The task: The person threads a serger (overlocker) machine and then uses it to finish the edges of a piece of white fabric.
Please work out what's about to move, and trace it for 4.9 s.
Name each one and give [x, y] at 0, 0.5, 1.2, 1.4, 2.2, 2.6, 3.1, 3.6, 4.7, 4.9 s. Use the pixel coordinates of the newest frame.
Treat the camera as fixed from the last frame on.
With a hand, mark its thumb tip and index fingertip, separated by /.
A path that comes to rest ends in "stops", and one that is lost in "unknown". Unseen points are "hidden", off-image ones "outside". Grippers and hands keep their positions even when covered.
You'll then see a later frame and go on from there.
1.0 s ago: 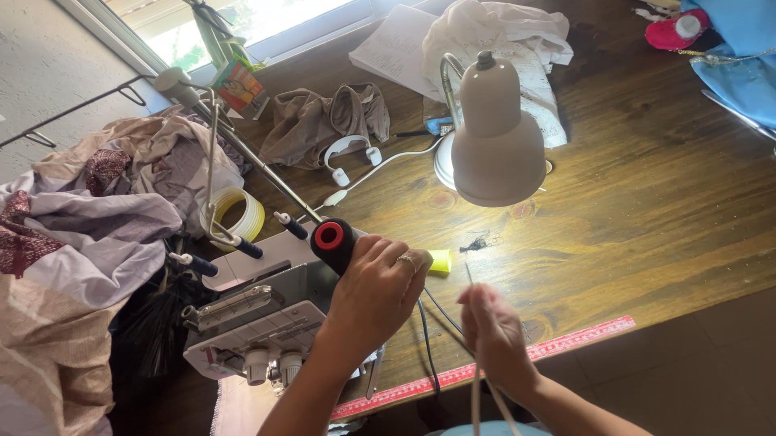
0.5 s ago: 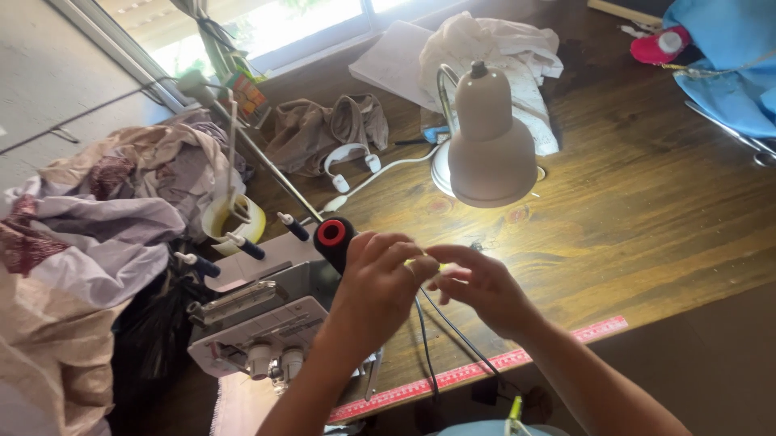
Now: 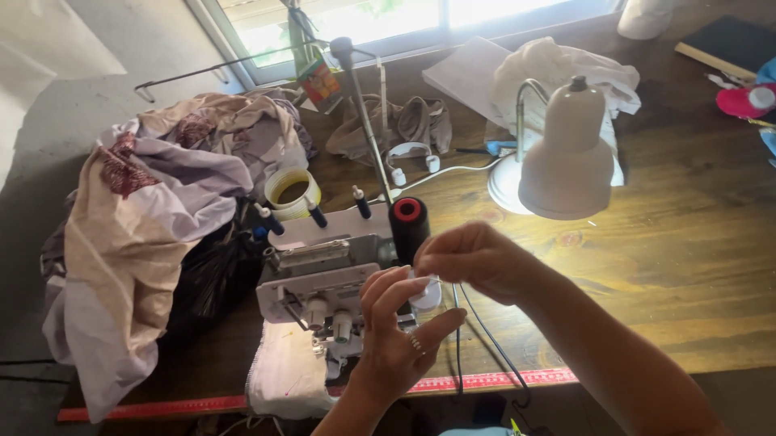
left hand: [459, 310]/[459, 311] [424, 288]/[420, 267] [456, 270]/[419, 222] [451, 279]/[450, 275] [350, 388]/[360, 370] [293, 399]/[288, 388] [312, 409]/[331, 377] [249, 357]/[290, 371] [233, 228]/[215, 212] [208, 356]/[198, 339]
right hand: [431, 269]/[420, 279] [459, 197]/[450, 209] [480, 205]/[466, 212] [486, 175]/[477, 202] [517, 262]/[505, 275] [557, 282]/[570, 308] [434, 412]/[437, 425] [416, 260]/[422, 242] [440, 241]/[444, 228] [471, 292]/[484, 282]

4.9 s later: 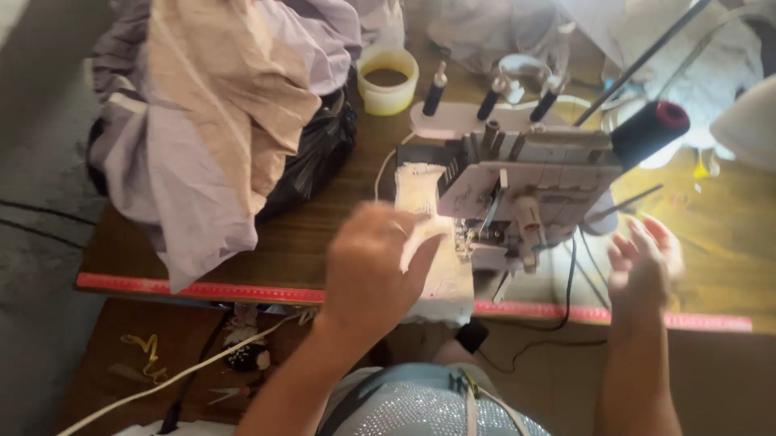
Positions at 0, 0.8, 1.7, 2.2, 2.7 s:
white fabric piece: [436, 254] [440, 286] [432, 294] stops
left hand: [442, 235]/[423, 213] [457, 294]/[446, 247] [453, 291]/[450, 244] [462, 296]/[454, 245] [463, 296]/[454, 243]
right hand: [628, 228]/[639, 221] [453, 343]/[454, 344] [453, 350]/[451, 360] [450, 358]/[448, 368] [452, 358]/[449, 370]

